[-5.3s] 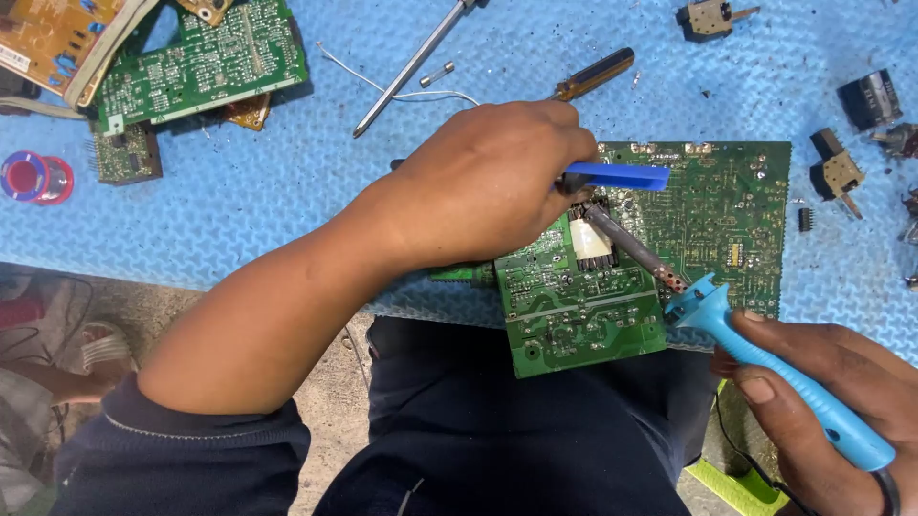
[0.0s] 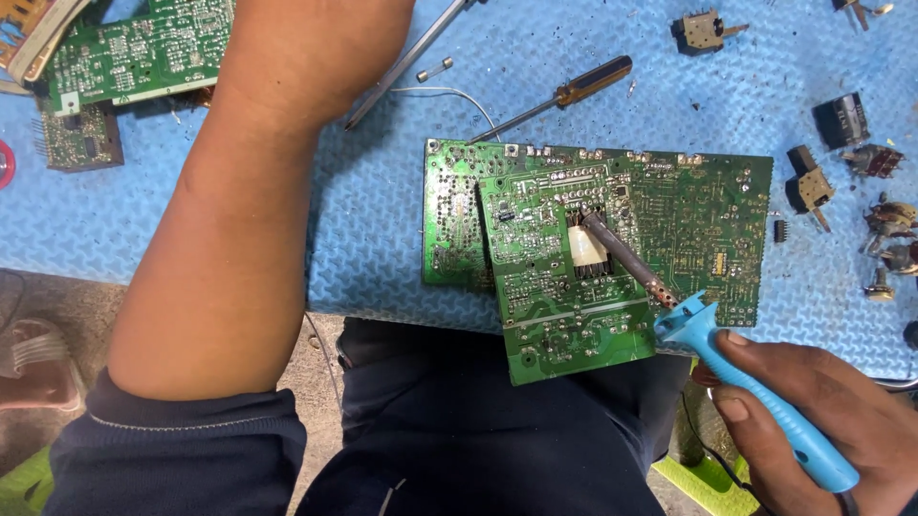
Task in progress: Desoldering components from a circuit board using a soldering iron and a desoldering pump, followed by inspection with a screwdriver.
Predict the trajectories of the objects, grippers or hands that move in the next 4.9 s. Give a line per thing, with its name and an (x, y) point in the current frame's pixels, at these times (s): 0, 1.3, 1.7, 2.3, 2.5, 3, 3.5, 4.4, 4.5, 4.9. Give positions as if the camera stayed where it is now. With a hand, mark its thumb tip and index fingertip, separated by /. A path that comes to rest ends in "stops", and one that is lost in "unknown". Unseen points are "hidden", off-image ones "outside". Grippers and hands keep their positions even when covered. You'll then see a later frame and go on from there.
light blue soldering iron: (710, 348) (701, 344) (704, 346) (709, 343) (710, 342) (710, 343) (708, 341) (737, 338) (738, 337) (730, 335)
blue and silver desoldering pump: hidden hidden (535, 49) (549, 67) (555, 74) (568, 74) (584, 89) (475, 37) (468, 34) (519, 67)
right hand: (727, 399)/(728, 333) (719, 400)/(721, 329) (721, 404)/(721, 331) (725, 401)/(723, 330) (727, 401)/(726, 329) (726, 403)/(727, 330) (729, 406)/(724, 329) (772, 396)/(782, 335) (770, 392)/(777, 335) (758, 380)/(765, 331)

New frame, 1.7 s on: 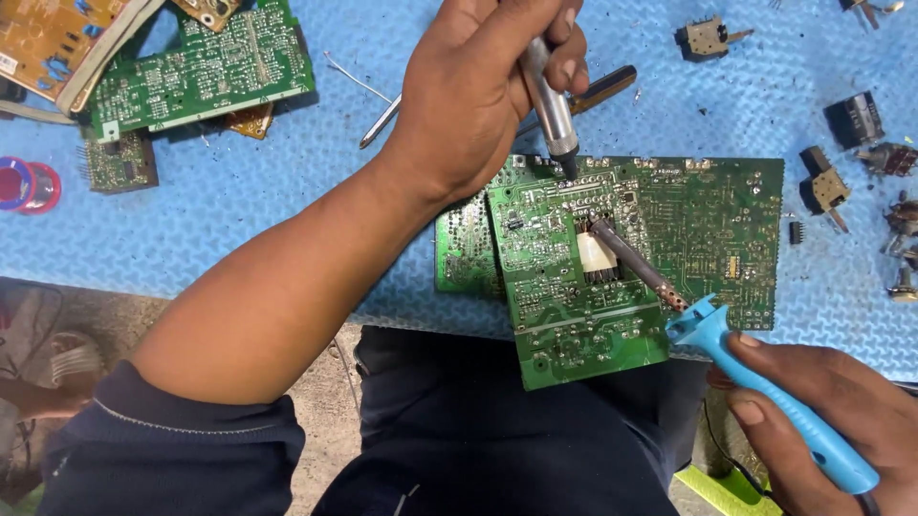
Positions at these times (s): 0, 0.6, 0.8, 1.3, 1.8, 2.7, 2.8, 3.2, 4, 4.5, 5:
light blue soldering iron: (720, 348) (726, 345) (726, 345) (726, 346) (724, 344) (755, 340) (756, 340) (748, 337) (743, 339) stops
blue and silver desoldering pump: (538, 64) (552, 80) (558, 87) (570, 87) (584, 101) (481, 53) (475, 50) (525, 79) (535, 116) stops
left hand: outside/(560, 22) (573, 13)/(590, 6) (590, 33)/(605, 9) (611, 57)/(615, 42) (636, 108)/(629, 105) unknown
right hand: (739, 407)/(738, 334) (744, 404)/(740, 332) (746, 404)/(743, 332) (745, 406)/(744, 332) (747, 410)/(740, 332) (794, 399)/(803, 336) (791, 395)/(797, 337) (778, 383)/(785, 333) (772, 388)/(780, 331) (759, 391)/(768, 332) (761, 394)/(763, 330)

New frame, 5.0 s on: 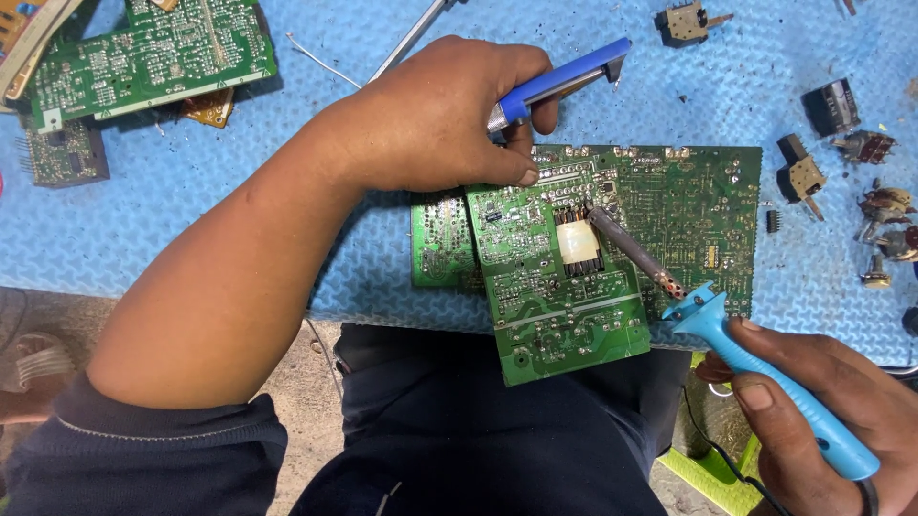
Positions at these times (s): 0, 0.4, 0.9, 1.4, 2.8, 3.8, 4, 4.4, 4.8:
blue and silver desoldering pump: (516, 105) (518, 105) (518, 106) outside (516, 63) (508, 65) stops
left hand: (520, 166)/(541, 131) (520, 163)/(542, 129) (519, 159)/(544, 128) (557, 21)/outside outside/(530, 24) outside/(525, 30) outside/(524, 34) outside/(524, 30) outside/(524, 31)
right hand: (740, 385)/(742, 322) (740, 393)/(739, 321) (735, 395)/(735, 324) (738, 385)/(735, 319) (737, 395)/(740, 327) (754, 383)/(753, 322) stops

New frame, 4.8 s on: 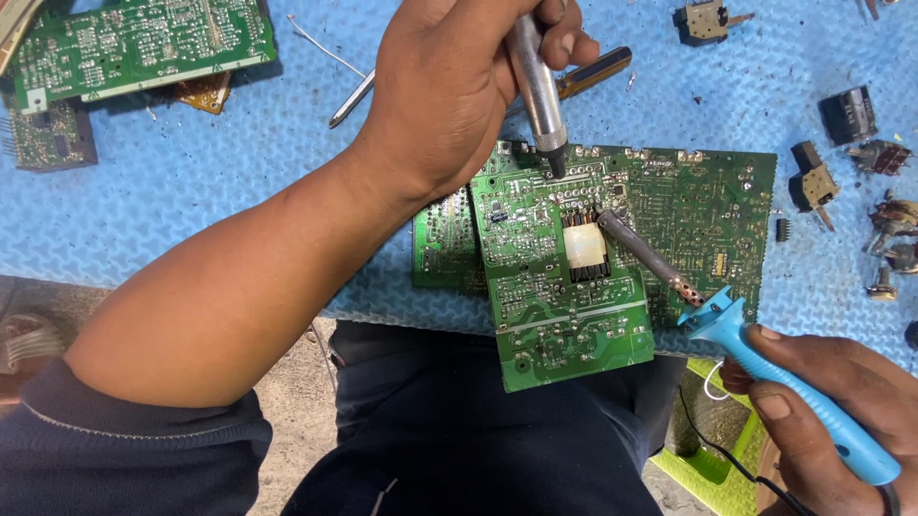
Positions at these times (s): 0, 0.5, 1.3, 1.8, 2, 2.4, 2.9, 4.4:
blue and silver desoldering pump: (526, 60) (548, 72) (554, 76) (559, 77) (562, 79) (574, 87) (593, 67) (529, 125)
left hand: outside/(546, 22) (579, 1)/(578, 18) (585, 16)/outside (592, 23)/outside (601, 31)/outside (621, 51)/(615, 40) (644, 60)/(643, 37) (541, 187)/(532, 163)
right hand: (763, 396)/(765, 331) (757, 407)/(757, 333) (755, 408)/(756, 333) (754, 407)/(753, 333) (755, 405)/(755, 331) (755, 403)/(756, 332) (755, 397)/(751, 328) (778, 383)/(774, 326)

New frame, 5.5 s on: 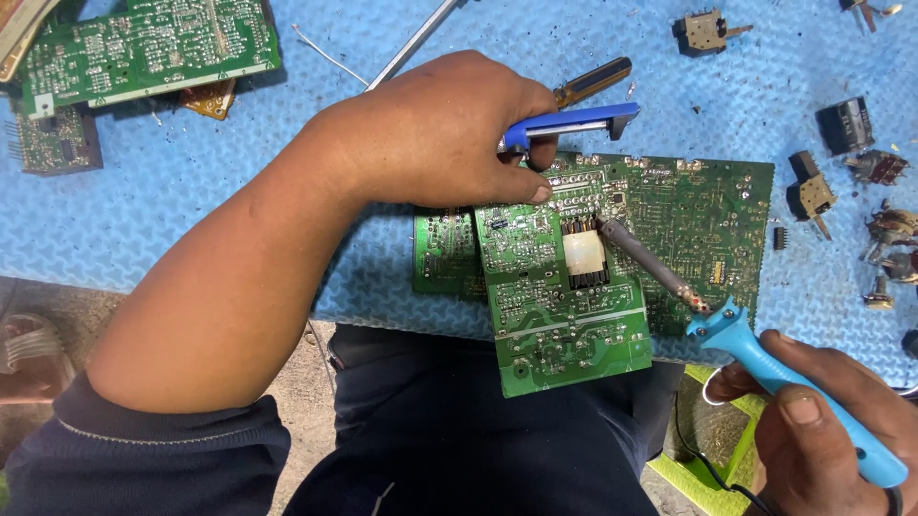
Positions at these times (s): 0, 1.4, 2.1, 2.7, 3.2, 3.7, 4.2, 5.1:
light blue soldering iron: (742, 343) (737, 342) (732, 350) (726, 356) (721, 360) (719, 361) (727, 349) (729, 341)
blue and silver desoldering pump: (531, 132) (532, 131) (530, 132) (531, 134) (531, 136) (531, 136) (536, 63) (531, 141)
left hand: (541, 194)/(535, 167) (541, 196)/(535, 164) (538, 195)/(534, 165) (539, 193)/(536, 169) (537, 194)/(538, 169) (538, 194)/(538, 167) (586, 102)/(561, 66) (535, 206)/(530, 167)
right hand: (790, 393)/(784, 333) (781, 388)/(782, 330) (759, 409)/(756, 340) (744, 418)/(742, 341) (733, 424)/(732, 347) (734, 426)/(732, 344) (738, 415)/(732, 340) (758, 394)/(757, 333)

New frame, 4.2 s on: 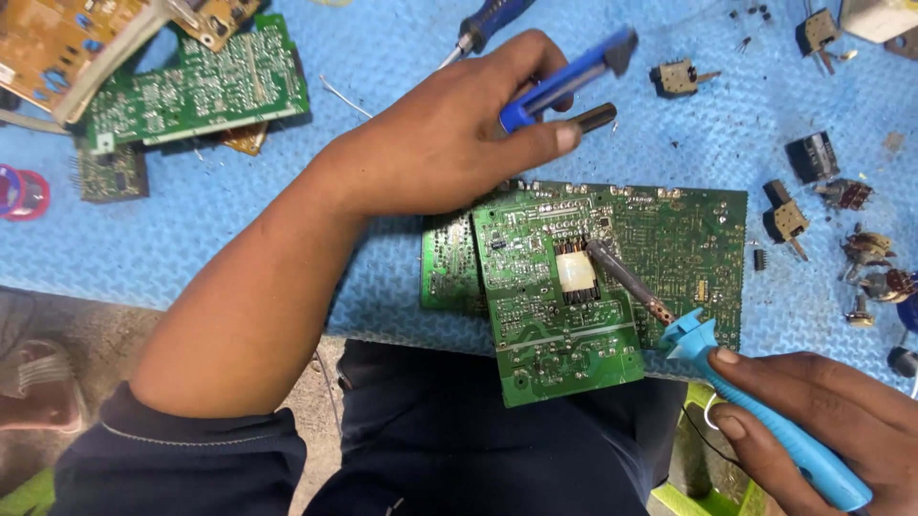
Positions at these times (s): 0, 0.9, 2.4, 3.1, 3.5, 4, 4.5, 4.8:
blue and silver desoldering pump: (528, 109) (527, 174) (534, 129) (471, 105) (568, 95) (577, 124) (566, 166) (566, 166)
left hand: (570, 141)/(549, 112) (531, 231)/(526, 196) (568, 160)/(553, 121) (459, 7)/(459, 98) (570, 3)/(582, 44) (585, 170)/(577, 136) (550, 209)/(541, 201) (546, 207)/(539, 201)
right hand: (725, 423)/(715, 352) (744, 405)/(741, 347) (729, 419)/(723, 353) (721, 431)/(707, 355) (726, 425)/(711, 350) (740, 407)/(734, 353) (741, 423)/(732, 360) (732, 423)/(724, 359)

